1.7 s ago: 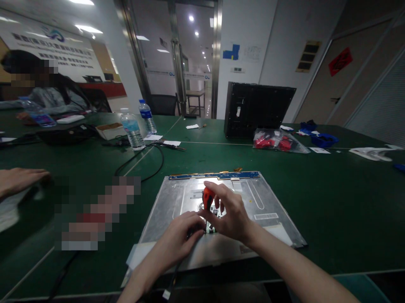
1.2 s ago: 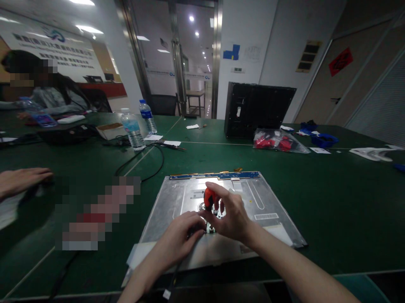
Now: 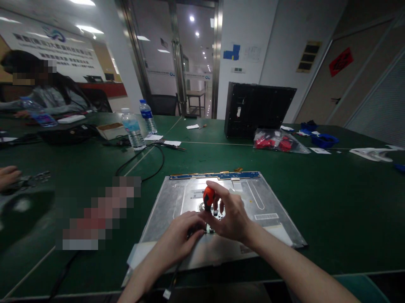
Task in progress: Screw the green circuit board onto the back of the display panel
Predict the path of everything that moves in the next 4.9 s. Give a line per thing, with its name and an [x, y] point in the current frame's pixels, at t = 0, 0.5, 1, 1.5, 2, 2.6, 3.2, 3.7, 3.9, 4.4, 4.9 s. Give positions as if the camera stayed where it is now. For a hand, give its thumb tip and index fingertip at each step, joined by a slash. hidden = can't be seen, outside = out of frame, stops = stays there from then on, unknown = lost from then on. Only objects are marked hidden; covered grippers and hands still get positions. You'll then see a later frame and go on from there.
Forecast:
right hand: [203, 212]/[206, 184] [207, 210]/[207, 180] [209, 209]/[211, 177] [204, 208]/[206, 180] [205, 210]/[209, 182] stops

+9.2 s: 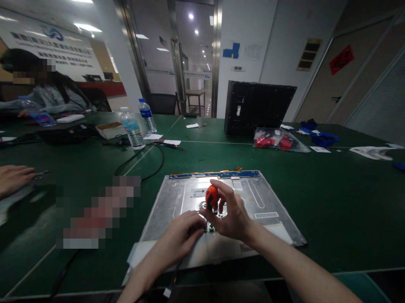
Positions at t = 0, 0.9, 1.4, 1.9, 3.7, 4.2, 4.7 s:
orange-handled screwdriver: [211, 200] [263, 184] [267, 198] [260, 196] [242, 171] [244, 173] [246, 175]
left hand: [201, 230]/[206, 233] [194, 200]/[200, 193] [198, 193]/[202, 186] [198, 192]/[198, 190] [228, 203]/[230, 205] [227, 204]/[232, 207] [220, 185]/[220, 187]
right hand: [204, 211]/[211, 183] [257, 180]/[259, 170] [260, 191]/[261, 182] [254, 188]/[255, 180] [238, 166]/[241, 160] unknown

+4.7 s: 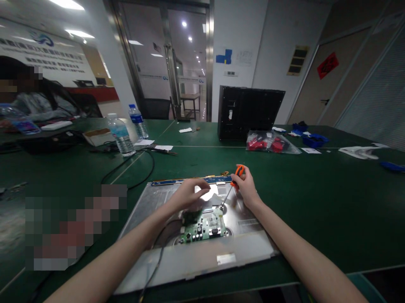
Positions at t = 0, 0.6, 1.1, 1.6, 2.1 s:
left hand: [209, 191]/[210, 193] [218, 206]/[220, 208] [220, 209]/[220, 215] [220, 207]/[216, 213] [218, 205]/[216, 213]
right hand: [232, 174]/[236, 168] [234, 173]/[238, 167] [232, 174]/[236, 168] [233, 170]/[243, 160] [224, 182]/[234, 162]

